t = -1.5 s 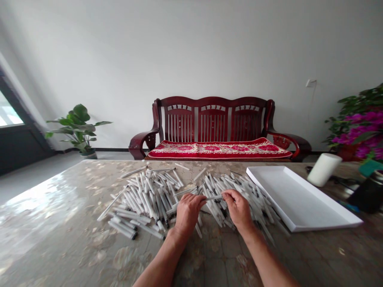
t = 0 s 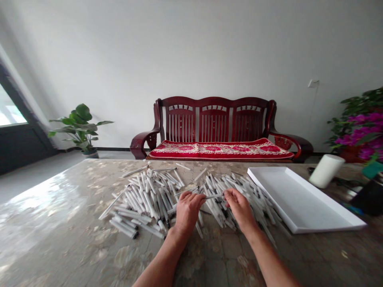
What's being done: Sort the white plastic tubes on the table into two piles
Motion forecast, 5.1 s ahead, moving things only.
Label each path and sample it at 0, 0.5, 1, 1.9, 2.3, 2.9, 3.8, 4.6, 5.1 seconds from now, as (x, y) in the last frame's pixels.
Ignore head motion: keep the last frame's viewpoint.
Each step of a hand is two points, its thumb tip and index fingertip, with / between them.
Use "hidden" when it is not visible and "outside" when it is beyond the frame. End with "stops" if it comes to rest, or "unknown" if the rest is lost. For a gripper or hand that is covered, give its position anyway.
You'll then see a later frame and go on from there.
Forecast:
white plastic pen tube: (213, 197) (213, 197) (208, 193) (195, 189) (196, 191) (205, 199) hidden hidden hidden
left hand: (205, 199)/(205, 199) (205, 199)/(205, 199) (200, 197)/(203, 197) (192, 192)/(193, 192) (202, 190)/(197, 192) (204, 193)/(204, 196) (186, 191)/(190, 189) (186, 196)/(187, 197) (203, 201)/(205, 200)
right hand: (225, 191)/(223, 195) (222, 194)/(221, 198) (227, 193)/(225, 191) (249, 186)/(246, 188) (234, 192)/(230, 191) (211, 202)/(209, 205) (209, 207)/(205, 202) (211, 208)/(204, 208) (226, 193)/(224, 203)

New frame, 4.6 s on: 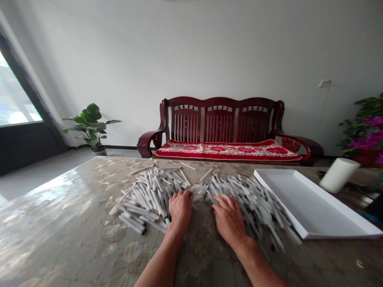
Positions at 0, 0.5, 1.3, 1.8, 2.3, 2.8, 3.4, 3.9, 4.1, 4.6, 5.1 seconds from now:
white plastic pen tube: hidden (219, 199) (219, 197) (220, 198) (219, 197) (221, 199) (217, 195) (218, 196) (221, 196) (248, 184) (215, 199)
left hand: (192, 196)/(192, 196) (209, 201)/(211, 200) (208, 199)/(210, 198) (209, 200)/(210, 200) (208, 199)/(210, 199) (214, 205)/(213, 201) (210, 191)/(211, 195) (203, 189)/(203, 192) (206, 191)/(203, 194) (195, 190)/(193, 190) (210, 191)/(214, 194)
right hand: (217, 208)/(210, 208) (232, 194)/(231, 204) (233, 195)/(228, 194) (231, 194)/(229, 199) (231, 197)/(228, 195) (232, 194)/(231, 202) (229, 198)/(224, 197) (231, 197)/(226, 196) (238, 197)/(232, 195) (257, 188)/(254, 186) (221, 198)/(216, 205)

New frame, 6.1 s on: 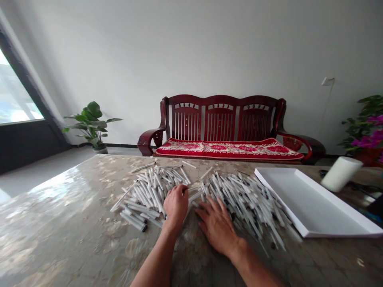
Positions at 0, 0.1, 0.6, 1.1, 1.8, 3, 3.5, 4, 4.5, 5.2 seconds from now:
left hand: (185, 191)/(187, 190) (187, 194)/(189, 194) (192, 199)/(192, 199) (189, 189)/(190, 185) (188, 192)/(191, 188) (210, 199)/(209, 199) stops
right hand: (200, 222)/(194, 212) (206, 214)/(199, 206) (220, 203)/(214, 199) (215, 205)/(209, 198) (218, 201)/(213, 197) (227, 193)/(228, 201) (230, 194)/(229, 200) (229, 197)/(227, 196) stops

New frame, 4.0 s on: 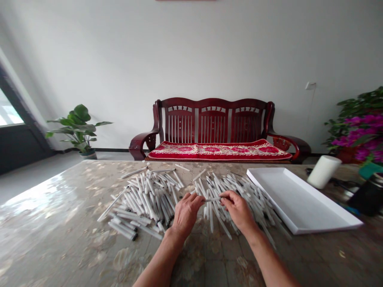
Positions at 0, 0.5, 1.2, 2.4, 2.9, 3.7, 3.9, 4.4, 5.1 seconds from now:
white plastic pen tube: (212, 199) (213, 199) (213, 200) (212, 199) (200, 192) (203, 197) hidden hidden hidden
left hand: (203, 203)/(204, 203) (203, 202)/(204, 202) (203, 203)/(204, 203) (202, 202)/(203, 203) (193, 196)/(194, 196) (208, 196)/(205, 197) (189, 196)/(189, 198) (186, 215)/(186, 216) (177, 188)/(179, 182)
right hand: (221, 199)/(219, 198) (222, 196)/(220, 195) (222, 196)/(220, 195) (222, 198)/(219, 198) (243, 188)/(241, 188) (214, 201)/(212, 210) (223, 198)/(222, 203) (214, 207)/(210, 208) (182, 242)/(178, 222)

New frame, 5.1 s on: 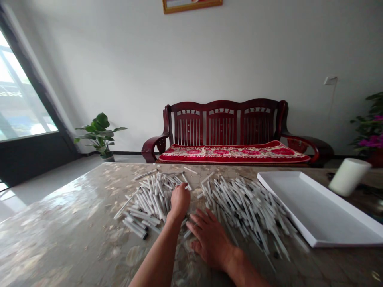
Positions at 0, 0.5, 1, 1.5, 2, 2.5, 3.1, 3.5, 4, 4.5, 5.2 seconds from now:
left hand: (185, 190)/(187, 184) (190, 182)/(189, 182) (208, 199)/(207, 203) (210, 199)/(210, 202) (201, 195)/(204, 200) (209, 206)/(211, 200) (206, 199)/(208, 203) (205, 199)/(207, 206) stops
right hand: (190, 245)/(186, 224) (207, 222)/(205, 210) (220, 208)/(215, 201) (217, 209)/(214, 214) (222, 208)/(220, 208) (230, 197)/(228, 199) (224, 201)/(224, 209) (225, 206)/(222, 204) stops

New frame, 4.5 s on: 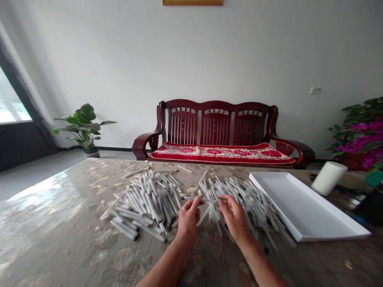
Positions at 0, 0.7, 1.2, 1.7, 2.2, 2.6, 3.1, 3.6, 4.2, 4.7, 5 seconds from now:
white plastic pen tube: (209, 201) (209, 201) (209, 202) (206, 201) (187, 197) (189, 197) hidden hidden hidden hidden hidden
left hand: (200, 197)/(202, 204) (201, 197)/(202, 205) (201, 197)/(201, 204) (196, 195)/(195, 203) (188, 193)/(186, 199) (198, 195)/(197, 199) (196, 199)/(198, 195) (180, 187)/(182, 183) (171, 175)/(171, 175) (188, 201)/(192, 200) (194, 205)/(198, 204)
right hand: (220, 201)/(217, 201) (218, 204)/(215, 202) (218, 200)/(215, 207) (220, 202)/(216, 201) (231, 198)/(229, 200) (237, 197)/(234, 198) (200, 222)/(195, 211) (202, 219)/(197, 216) (204, 217)/(198, 216) (210, 211)/(202, 203) (206, 204)/(202, 202)

